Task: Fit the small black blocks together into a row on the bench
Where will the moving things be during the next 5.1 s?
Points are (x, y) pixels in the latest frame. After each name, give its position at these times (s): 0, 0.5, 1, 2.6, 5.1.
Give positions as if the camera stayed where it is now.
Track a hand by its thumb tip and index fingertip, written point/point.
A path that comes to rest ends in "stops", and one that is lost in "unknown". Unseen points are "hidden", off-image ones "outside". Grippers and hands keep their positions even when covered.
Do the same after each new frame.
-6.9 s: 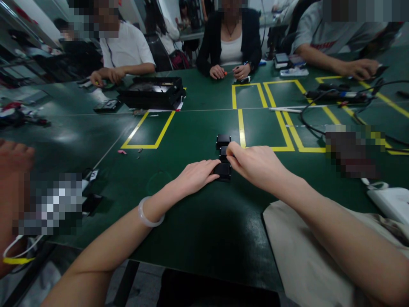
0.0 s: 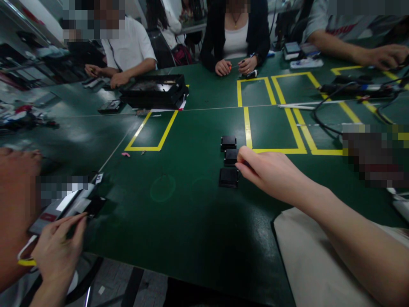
left hand: (84, 222)/(83, 207) (137, 170)/(135, 163) (162, 149)/(158, 147) (83, 212)/(79, 208) (96, 209)/(95, 200)

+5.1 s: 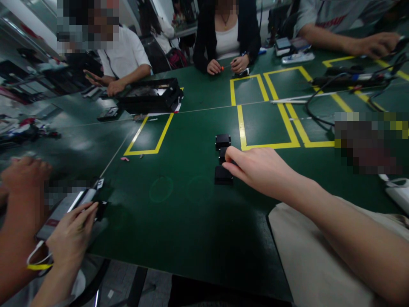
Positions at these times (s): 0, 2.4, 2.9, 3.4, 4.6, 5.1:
small black block: (100, 210) hidden (101, 209) (99, 212) (112, 212) (112, 212)

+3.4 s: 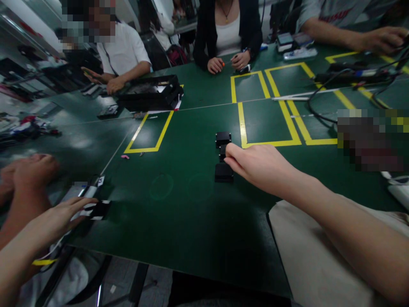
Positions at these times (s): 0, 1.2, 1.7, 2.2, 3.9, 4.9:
left hand: (86, 215)/(94, 203) (141, 151)/(139, 151) unknown

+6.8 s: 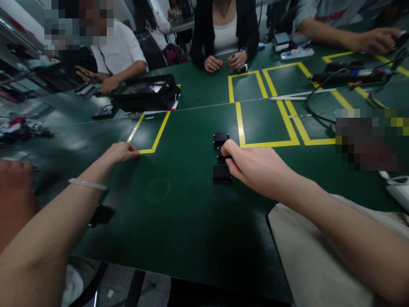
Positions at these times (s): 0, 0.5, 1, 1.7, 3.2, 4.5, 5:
small black block: (102, 215) (102, 215) (102, 215) (102, 215) (102, 215) (91, 213) (101, 194)
left hand: (138, 153)/(134, 154) (111, 170)/(109, 167) (81, 216)/(83, 207) (90, 216)/(89, 211) (91, 222)/(89, 209) (86, 221)/(84, 204) (97, 201)/(94, 188)

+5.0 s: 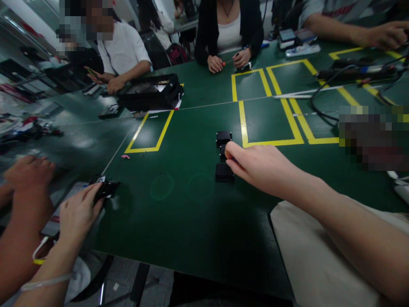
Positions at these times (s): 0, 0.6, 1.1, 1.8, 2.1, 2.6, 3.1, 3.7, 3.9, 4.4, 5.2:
small black block: (107, 189) (114, 184) (108, 186) stops
left hand: (104, 196)/(101, 184) (115, 184)/(115, 172) (215, 184)/(219, 160) (222, 178)/(225, 165) stops

